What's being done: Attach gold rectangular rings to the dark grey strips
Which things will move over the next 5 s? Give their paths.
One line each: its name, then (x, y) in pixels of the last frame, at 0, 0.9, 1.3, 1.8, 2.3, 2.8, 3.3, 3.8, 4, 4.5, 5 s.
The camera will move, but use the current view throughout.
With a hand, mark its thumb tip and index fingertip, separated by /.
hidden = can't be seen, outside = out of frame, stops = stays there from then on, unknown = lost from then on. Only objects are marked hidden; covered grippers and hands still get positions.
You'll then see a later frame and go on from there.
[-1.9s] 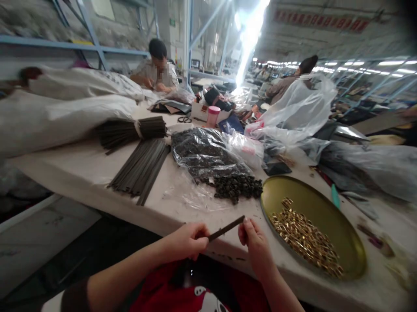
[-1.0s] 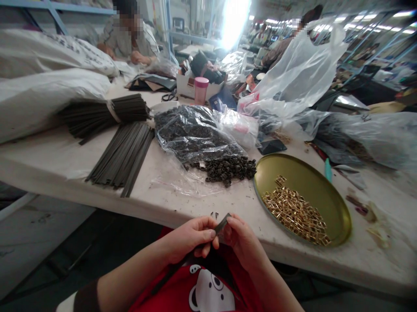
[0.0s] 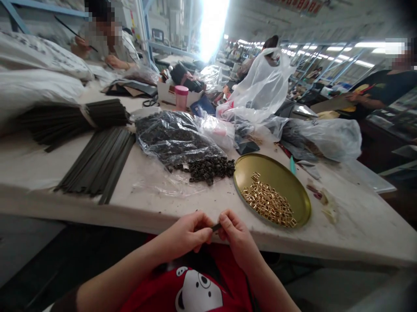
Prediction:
dark grey strip: (214, 229) (208, 222) (204, 231) (202, 226) (177, 241) (196, 204) (197, 208) (198, 210) (199, 212) (203, 219) (215, 214)
small dark loop: hidden hidden hidden hidden hidden (209, 187) (210, 195) (208, 202) (203, 208) (205, 217) (208, 217)
left hand: (213, 236)/(212, 240) (210, 226)/(211, 228) (201, 236)/(207, 237) (203, 233)/(204, 229) (200, 217)/(201, 216) (197, 208)/(197, 210) (195, 215)/(194, 216) (195, 218)/(195, 221) (198, 213)/(195, 226) (203, 221)/(197, 233) (206, 223)/(199, 234)
right hand: (222, 214)/(224, 226) (211, 224)/(209, 224) (213, 226)/(208, 230) (215, 216)/(211, 223) (222, 194)/(220, 197) (213, 189)/(211, 190) (212, 193)/(208, 187) (211, 199)/(213, 202) (207, 206)/(208, 210) (206, 219)/(206, 214) (213, 218)/(214, 214)

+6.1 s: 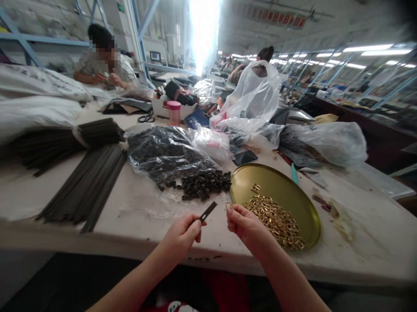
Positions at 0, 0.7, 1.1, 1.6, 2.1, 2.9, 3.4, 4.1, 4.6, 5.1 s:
dark grey strip: (204, 216) (195, 227) (186, 240) (185, 248) (189, 253) (186, 257) (185, 256) (200, 255) (187, 260) (188, 261)
gold rectangular ring: (229, 207) (198, 241) (204, 239) (196, 247) (198, 254) (199, 259) (200, 258) (197, 260) (197, 265) (201, 266)
left hand: (202, 223)/(202, 232) (192, 237)/(192, 247) (183, 247)/(188, 253) (193, 248)/(196, 252) (198, 257)/(198, 262) (195, 258)/(194, 267) (195, 258)/(195, 265) (197, 258)/(194, 268) (197, 263)/(196, 270) (199, 267)/(197, 271)
right hand: (227, 210)/(230, 217) (198, 242)/(201, 232) (205, 238)/(205, 227) (197, 247)/(199, 238) (201, 247)/(203, 250) (205, 252)/(207, 256) (205, 250)/(206, 256) (216, 258)/(206, 262) (201, 272)/(201, 274) (203, 264)/(208, 266)

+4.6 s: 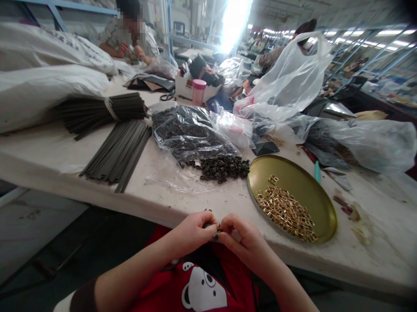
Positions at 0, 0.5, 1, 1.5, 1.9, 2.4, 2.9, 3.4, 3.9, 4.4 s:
dark grey strip: (208, 225) (209, 226) (213, 223) (216, 222) (218, 223) (212, 217) (205, 204) (197, 209) (197, 205) (208, 205)
gold rectangular ring: (218, 231) (220, 232) (220, 220) (220, 223) (223, 225) (221, 218) (215, 205) (210, 208) (209, 205) (214, 205)
small dark loop: hidden hidden hidden hidden hidden hidden hidden (222, 185) (220, 189) (216, 204)
left hand: (218, 229)/(216, 235) (219, 232)/(215, 235) (217, 227)/(218, 233) (214, 225)/(216, 237) (219, 226)/(225, 213) (220, 223)/(222, 224) (216, 208)/(212, 210) (210, 210)/(206, 213) (207, 206)/(206, 209) (212, 207)/(212, 211)
right hand: (221, 236)/(221, 237) (224, 230)/(228, 233) (224, 222)/(226, 222) (226, 226)/(221, 225) (229, 220)/(226, 217) (223, 211)/(221, 210) (224, 181)/(222, 185) (224, 186)/(223, 186) (220, 190)/(223, 193) (219, 206)/(220, 210)

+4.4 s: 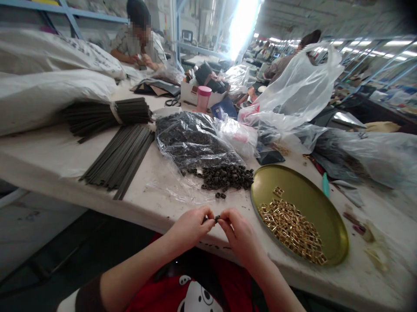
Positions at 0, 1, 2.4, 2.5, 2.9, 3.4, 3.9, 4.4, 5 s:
dark grey strip: (208, 219) (210, 219) (210, 230) (219, 233) (220, 237) (216, 253) (210, 256) (214, 259) (214, 259)
gold rectangular ring: (215, 219) (223, 220) (230, 230) (232, 233) (231, 241) (226, 249) (221, 258) hidden hidden
small dark loop: (218, 218) (219, 220) (223, 228) (224, 233) (225, 239) (220, 254) (215, 257) stops
left hand: (213, 221)/(213, 226) (214, 222)/(217, 219) (218, 231)/(216, 235) (217, 234)/(216, 238) (218, 239)/(218, 243) (217, 252)/(214, 259) (212, 254)/(213, 251) (216, 256)/(215, 256) (217, 263)/(217, 260)
right hand: (221, 221)/(221, 226) (225, 225)/(226, 223) (224, 234)/(223, 223) (225, 236)/(225, 227) (221, 247)/(217, 236) (221, 258)/(219, 258) (223, 251)/(225, 259) (219, 257)/(222, 261) (222, 258)/(223, 260)

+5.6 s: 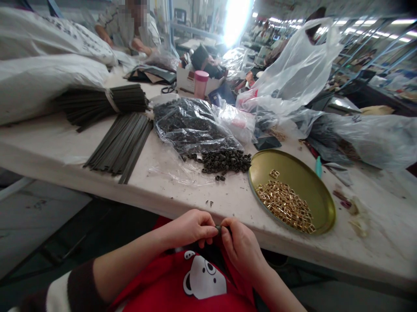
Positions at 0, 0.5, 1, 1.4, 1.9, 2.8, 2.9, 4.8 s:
dark grey strip: (216, 228) (215, 222) (215, 226) (217, 231) (218, 236) (216, 230) (214, 228) (203, 191)
gold rectangular ring: hidden (227, 223) (228, 228) (228, 234) (229, 238) (223, 237) (221, 234) hidden
small dark loop: (219, 228) (220, 223) (222, 227) (223, 232) (224, 237) (219, 233) (218, 230) hidden
left hand: (216, 233)/(213, 240) (211, 224)/(210, 232) (214, 228)/(213, 234) (217, 233)/(216, 239) (221, 238)/(219, 245) (210, 232)/(211, 240) (209, 228)/(208, 234) (137, 135)/(137, 134)
right hand: (224, 229)/(222, 231) (229, 222)/(221, 216) (231, 226)/(225, 225) (229, 234)/(220, 227) (232, 237)/(234, 240) (225, 236)/(229, 240) (224, 234)/(223, 233) (227, 198)/(231, 187)

